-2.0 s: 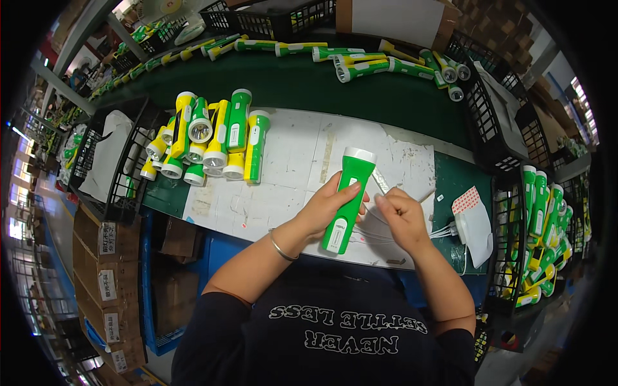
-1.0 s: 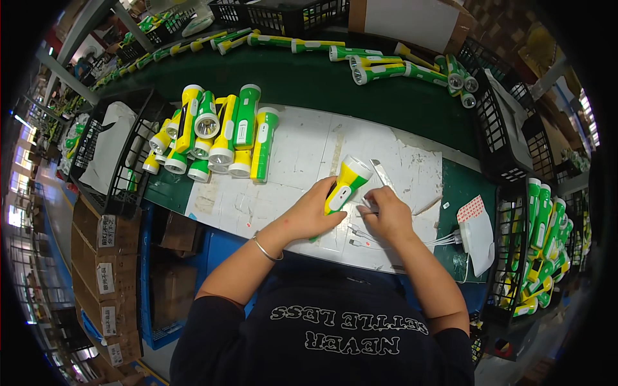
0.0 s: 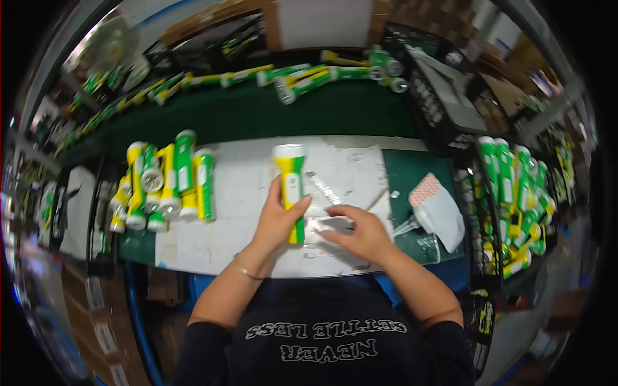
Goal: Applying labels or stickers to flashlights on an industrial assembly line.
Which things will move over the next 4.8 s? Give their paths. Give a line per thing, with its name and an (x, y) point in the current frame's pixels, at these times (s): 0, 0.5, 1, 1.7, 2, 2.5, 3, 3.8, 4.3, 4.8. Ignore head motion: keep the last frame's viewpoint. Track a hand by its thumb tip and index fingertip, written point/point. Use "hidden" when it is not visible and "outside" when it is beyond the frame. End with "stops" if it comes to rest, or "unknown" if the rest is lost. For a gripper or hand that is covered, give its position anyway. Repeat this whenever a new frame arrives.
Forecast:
green and yellow flashlight: (292, 193) (535, 200) hidden hidden hidden hidden hidden hidden hidden hidden
green and yellow flashlight: (351, 73) (351, 73) (351, 73) (340, 125) (310, 203) (301, 216) (302, 217) (299, 215) (295, 222) (284, 206)
thin metal pick tool: hidden hidden hidden hidden hidden (333, 216) (321, 236) hidden hidden hidden
left hand: (309, 204)/(293, 177) (318, 214)/(325, 196) (311, 203)/(319, 193) (300, 176)/(301, 162) (305, 183)/(322, 187) (299, 194)/(311, 199) (287, 193)/(306, 197) (310, 223)/(304, 205) (267, 246)/(264, 224) (291, 232)/(279, 202)
right hand: (325, 236)/(328, 220) (531, 200)/(531, 217) (405, 98)/(408, 83) (341, 124)/(349, 113) (333, 189)/(338, 181) (337, 224)/(338, 223) (322, 260)/(328, 256) (331, 212)/(335, 189) (345, 234)/(338, 189) (311, 224)/(316, 216)

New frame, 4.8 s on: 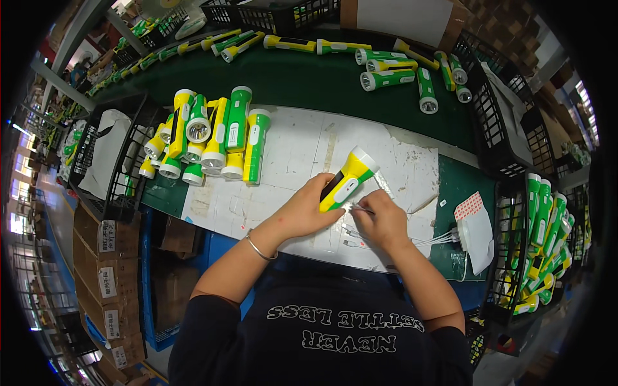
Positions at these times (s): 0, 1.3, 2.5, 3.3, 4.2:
green and yellow flashlight: (342, 186) (356, 174) hidden hidden hidden
green and yellow flashlight: (426, 90) (426, 90) (426, 90) (383, 241) (357, 203)
white charging cable: (388, 228) (409, 233) (405, 219) stops
left hand: (341, 214)/(335, 181) (361, 199)/(351, 172) (378, 357)/(384, 363) (388, 224)/(404, 230) (361, 181)/(367, 183)
right hand: (360, 210)/(366, 204) (382, 216)/(385, 209) (448, 133)/(455, 107) (427, 241)/(413, 213) (382, 229)/(386, 227)

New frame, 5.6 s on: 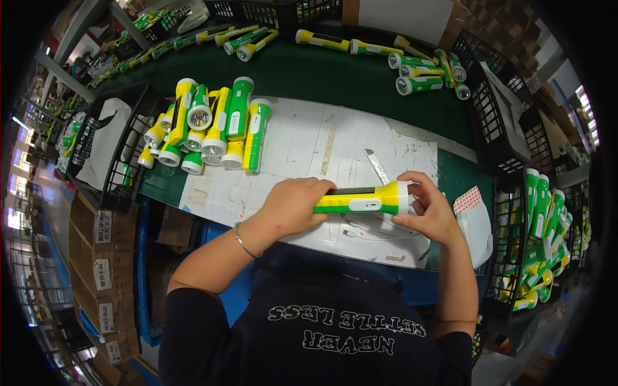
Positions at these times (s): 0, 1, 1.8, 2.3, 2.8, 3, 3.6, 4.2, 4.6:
green and yellow flashlight: (355, 200) (363, 182) (371, 197) (367, 211) (355, 230) (351, 226) (356, 195) (510, 195) (536, 271)
white charging cable: (384, 227) (406, 216) (402, 225) stops
left hand: (325, 213)/(333, 190) (360, 206)/(355, 171) (354, 217)/(358, 185) (360, 245)/(362, 221) (364, 246)/(370, 233) (359, 206)/(380, 225) (365, 173)/(376, 184) (340, 153)/(366, 154) (357, 160)/(375, 160)
right hand: (392, 224)/(398, 181) (382, 195)/(382, 195) (407, 175)/(406, 170) (395, 186)/(394, 189) (394, 185)/(388, 191) (401, 180)/(391, 183) (362, 242)/(361, 243) (499, 234)/(495, 238) (536, 270)/(531, 288)

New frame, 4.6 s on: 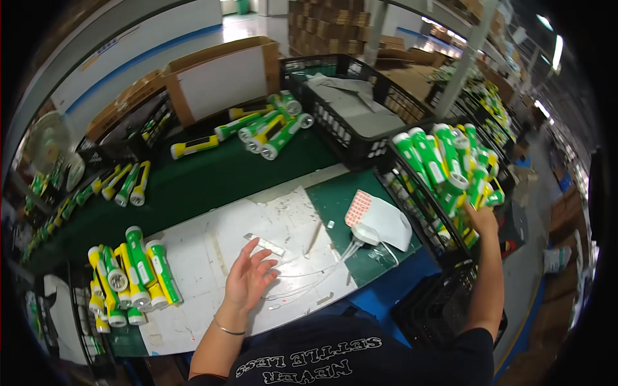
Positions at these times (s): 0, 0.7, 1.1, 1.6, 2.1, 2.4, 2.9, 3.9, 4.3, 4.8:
green and yellow flashlight: (283, 138) (279, 143) (269, 250) (254, 276) (256, 271) (268, 277) (282, 297) (261, 273) (244, 273) (252, 282)
thin metal pick tool: hidden hidden hidden hidden (280, 276) hidden hidden (288, 278) (294, 335) (273, 277)
left hand: (241, 252)/(257, 240) (231, 252)/(235, 240) (266, 268)/(260, 244) (246, 258)/(263, 257) (247, 254)/(260, 254) (255, 256)/(273, 256) (271, 256)/(278, 246) (255, 259)/(260, 253) (223, 257)/(244, 251) (257, 271)/(254, 258)
right hand: (469, 200)/(477, 213) (269, 166)/(273, 150) (312, 246)/(296, 257) (292, 270)/(288, 258) (286, 279)/(292, 276) (277, 302)/(275, 298) (284, 324)/(285, 329) (296, 283)/(300, 285) (300, 327)/(304, 322) (277, 279)/(297, 275)

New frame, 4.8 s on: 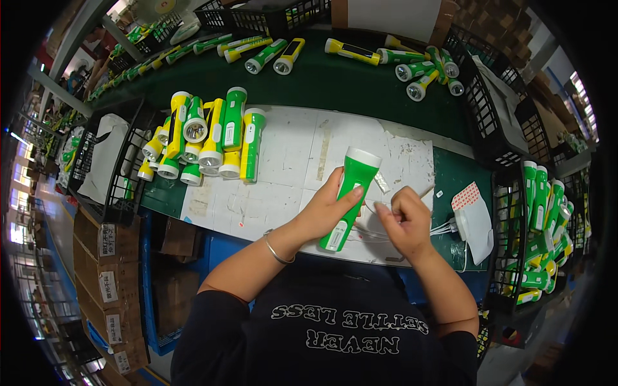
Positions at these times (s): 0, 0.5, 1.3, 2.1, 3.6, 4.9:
green and yellow flashlight: (349, 200) (353, 208) (352, 186) (361, 189) hidden hidden
green and yellow flashlight: (423, 84) (423, 84) (423, 84) (423, 84) (423, 84) (349, 198)
white charging cable: (435, 229) (435, 229) (393, 218) (398, 221) (387, 226) (387, 226)
left hand: (361, 192)/(359, 178) (311, 221)/(321, 197) (352, 214)/(343, 176) (359, 214)/(351, 178) (368, 181)/(370, 163) (352, 174)/(365, 184)
right hand: (374, 211)/(395, 219) (394, 231)/(397, 185) (371, 201)/(371, 200) (378, 202)/(378, 204) (517, 157)/(527, 147) (387, 218)/(389, 215)

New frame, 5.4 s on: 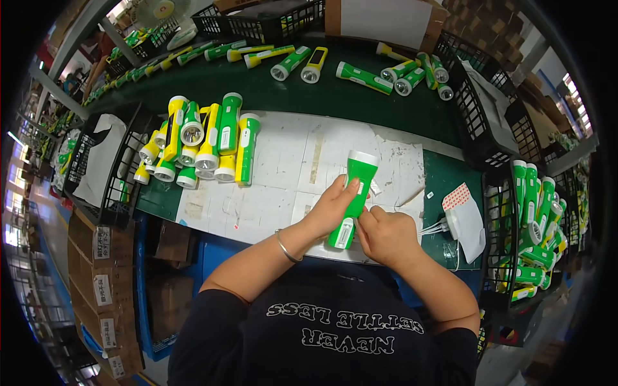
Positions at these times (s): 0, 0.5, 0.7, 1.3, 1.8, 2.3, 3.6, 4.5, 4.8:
green and yellow flashlight: (352, 200) (349, 196) (340, 199) (345, 205) (334, 190) (352, 192) (352, 190) (354, 200) (340, 180)
white charging cable: (429, 228) (429, 228) (429, 228) (429, 228) (382, 220) (389, 221) (388, 221) (392, 223) (383, 219)
left hand: (354, 180)/(362, 183) (355, 185)/(357, 177) (352, 191)/(351, 185) (311, 227)/(316, 203) (339, 213)/(329, 184) (356, 217)/(347, 185) (351, 209)/(343, 178) (358, 219)/(349, 179) (340, 201)/(329, 164)
right hand: (359, 225)/(367, 225) (347, 219)/(368, 226) (374, 198)/(394, 210) (383, 224)/(383, 180) (362, 201)/(363, 198) (372, 199)/(371, 200) (370, 200)/(368, 198) (376, 203)/(376, 204) (382, 211)/(380, 204)

